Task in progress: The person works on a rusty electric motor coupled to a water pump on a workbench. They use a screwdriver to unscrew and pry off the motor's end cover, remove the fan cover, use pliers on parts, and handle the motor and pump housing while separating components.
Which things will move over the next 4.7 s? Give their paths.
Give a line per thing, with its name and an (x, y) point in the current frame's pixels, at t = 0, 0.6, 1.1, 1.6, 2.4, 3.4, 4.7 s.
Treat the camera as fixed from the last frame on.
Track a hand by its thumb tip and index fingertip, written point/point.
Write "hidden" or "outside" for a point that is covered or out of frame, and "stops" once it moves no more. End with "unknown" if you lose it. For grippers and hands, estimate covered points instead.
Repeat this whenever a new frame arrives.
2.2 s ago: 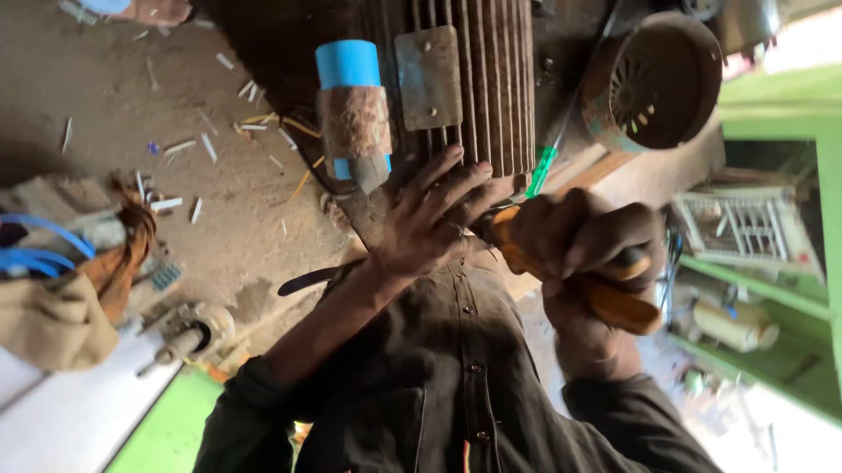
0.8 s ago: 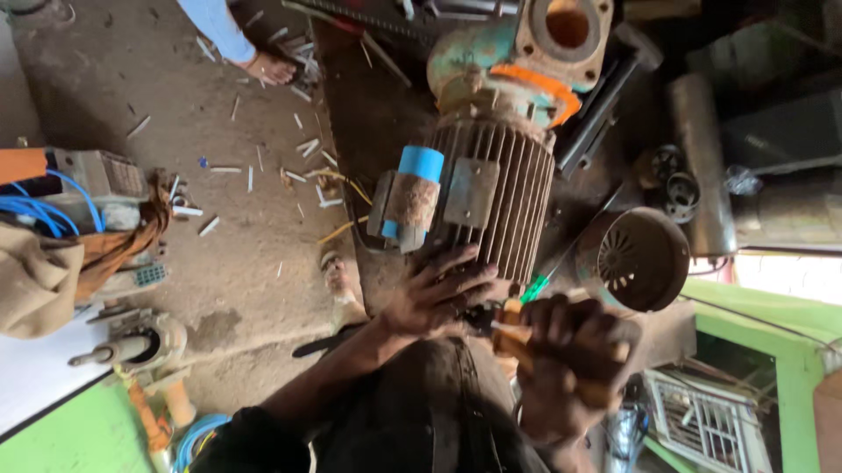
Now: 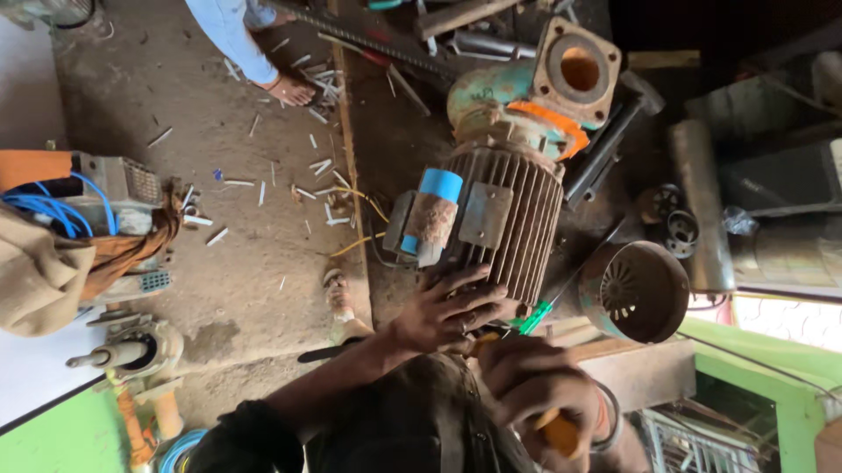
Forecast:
orange-handled pliers: (510, 377) (515, 388) (513, 363) (553, 390) (483, 469) (462, 411) (453, 406)
left hand: (480, 346)/(503, 307) (484, 345)/(501, 306) (477, 341)/(493, 305) (475, 389)/(496, 317) (446, 401)/(448, 395) (446, 364)/(450, 353) (404, 301)/(388, 322)
right hand: (515, 440)/(510, 406) (520, 429)/(522, 417) (515, 382)/(530, 363) (622, 426)/(681, 396) outside outside/(451, 450) (479, 455)/(442, 436)

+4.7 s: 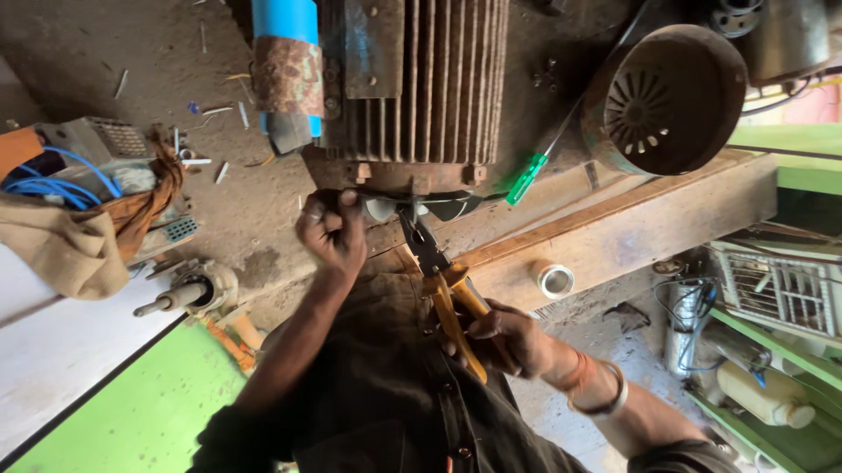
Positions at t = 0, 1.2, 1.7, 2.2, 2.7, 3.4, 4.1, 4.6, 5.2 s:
orange-handled pliers: (443, 286) (385, 277) (395, 276) (392, 277) (405, 275) (401, 281) (401, 277) (395, 258) (335, 287)
steel-handled hammer: outside outside outside outside (598, 280) (432, 286) (450, 283) (434, 273) (520, 235)
left hand: (351, 189)/(344, 217) (389, 331)/(411, 316) (393, 319)/(413, 313) (391, 329)/(425, 311) (405, 323)/(410, 334) (395, 329)/(419, 319) (393, 327)/(414, 317) (391, 286)/(394, 304) (323, 324)/(358, 319)
right hand: (476, 330)/(439, 317) (395, 285)/(418, 283) (596, 32)/(596, 47) outside (762, 277)/(758, 235) (440, 302)/(463, 278) (454, 298)/(472, 281) (429, 290)/(450, 258) (510, 225)/(552, 189)

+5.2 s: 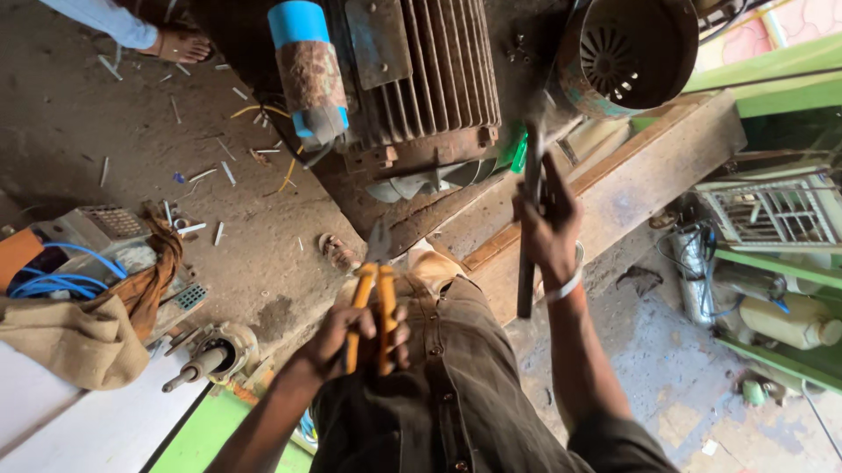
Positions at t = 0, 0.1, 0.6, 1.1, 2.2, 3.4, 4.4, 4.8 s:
orange-handled pliers: (375, 286) (358, 299) (357, 336) (467, 281) (625, 45) outside stops
steel-handled hammer: (531, 197) (522, 159) (487, 20) (486, 42) stops
left hand: (369, 329)/(401, 318) (348, 344)/(382, 332) (367, 401)/(395, 358) (450, 356)/(470, 318) (495, 210)/(473, 200) (408, 210)/(412, 179) (383, 189)/(369, 174) (373, 188)/(369, 177)
right hand: (519, 194)/(547, 151) (510, 158)/(534, 113) (470, 23)/outside (483, 213)/(492, 189) (556, 89)/(559, 58) (561, 11)/outside (486, 167)/(492, 153) (476, 167)/(487, 156)

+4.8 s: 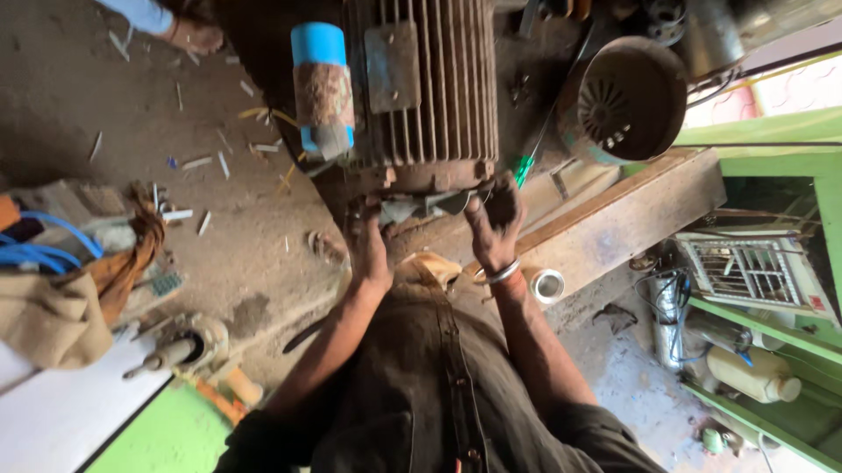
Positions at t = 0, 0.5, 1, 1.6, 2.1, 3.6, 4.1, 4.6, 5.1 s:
grey motor cooling fan: (425, 205) (422, 217) (493, 247) (618, 101) (611, 98) stops
silver spanner: hidden hidden hidden hidden hidden (544, 184) (545, 168) (635, 145) outside
rusty electric motor with water pump: (424, 59) (424, 59) (424, 59) (424, 59) (424, 59) (424, 59) (424, 59) (424, 59) (412, 45)
left hand: (368, 203)/(365, 191) (368, 217)/(374, 201) (355, 236)/(369, 236) (380, 185)/(374, 182) (382, 189)/(371, 180) (498, 203)/(505, 137) (495, 193)/(493, 146) (506, 199)/(493, 141) (501, 56)/outside
right hand: (469, 199)/(481, 189) (462, 211)/(469, 195) (530, 270)/(564, 229) (572, 133)/(581, 131) outside (536, 192)/(539, 188) (530, 178)/(538, 167) (613, 150)/(611, 148) outside

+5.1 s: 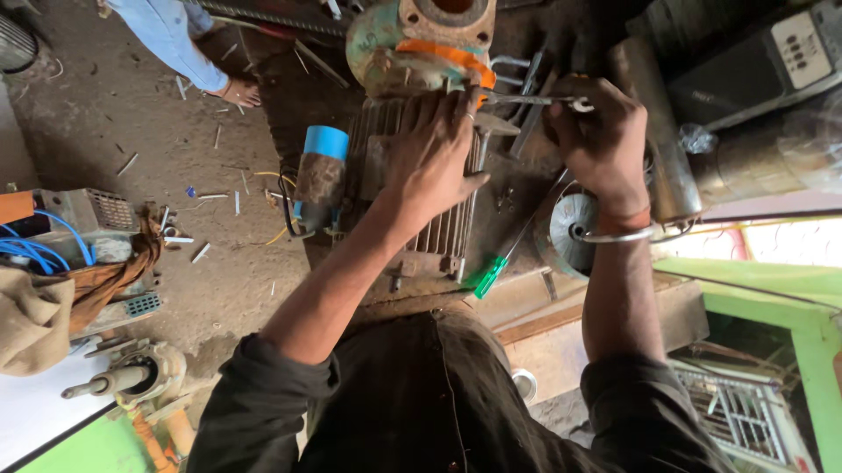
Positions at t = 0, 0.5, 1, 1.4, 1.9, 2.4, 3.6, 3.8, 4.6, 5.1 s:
silver spanner: (533, 100) (518, 83) (516, 102) (511, 110) (500, 104) (494, 105) (515, 106) (523, 106) (494, 135) (492, 136)
left hand: (488, 177)/(469, 77) (485, 164)/(467, 77) (481, 165)/(473, 81) (484, 160)/(478, 85) (484, 160)/(474, 89) (482, 161)/(470, 86) (485, 146)/(477, 93) (481, 151)/(473, 95) (480, 146)/(478, 85) (486, 133)/(478, 75)
right hand: (554, 104)/(557, 90) (537, 86)/(530, 74) (544, 99)/(526, 93) (505, 113)/(494, 105) (497, 109)/(494, 93) (489, 111)/(490, 93) (517, 153)/(534, 92) (545, 147)/(566, 93) (483, 137)/(495, 138) (483, 143)/(486, 142)

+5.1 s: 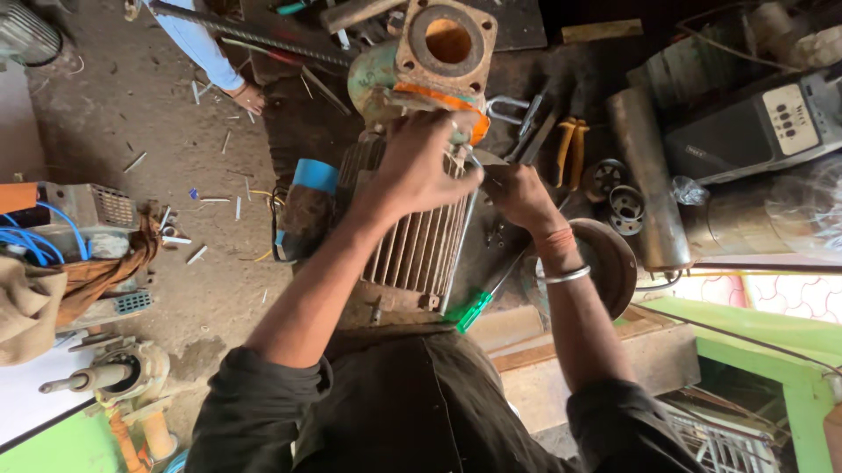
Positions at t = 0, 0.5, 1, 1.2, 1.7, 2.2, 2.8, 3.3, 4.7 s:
silver spanner: (487, 173) (533, 186) (488, 117) (361, 69) (328, 89) (328, 95) (318, 114) (325, 91) (391, 103)
rusty electric motor with water pump: (412, 188) (403, 186) (408, 193) (411, 202) (410, 204) (411, 210) (415, 214) (418, 217) (408, 204)
left hand: (477, 174)/(474, 119) (345, 165)/(333, 112) (361, 192)/(375, 115) (376, 200)/(376, 118) (383, 199)/(374, 122) (377, 168)/(390, 131) (389, 177)/(391, 141) (392, 173)/(395, 153) (391, 162)/(385, 143)
right hand: (478, 179)/(481, 178) (545, 188)/(546, 196) (512, 102)/(510, 110) (346, 52)/(342, 27) (316, 96)/(306, 85) (337, 92)/(313, 79) (305, 111)/(315, 118) (297, 91)/(307, 71) (388, 84)/(404, 81)

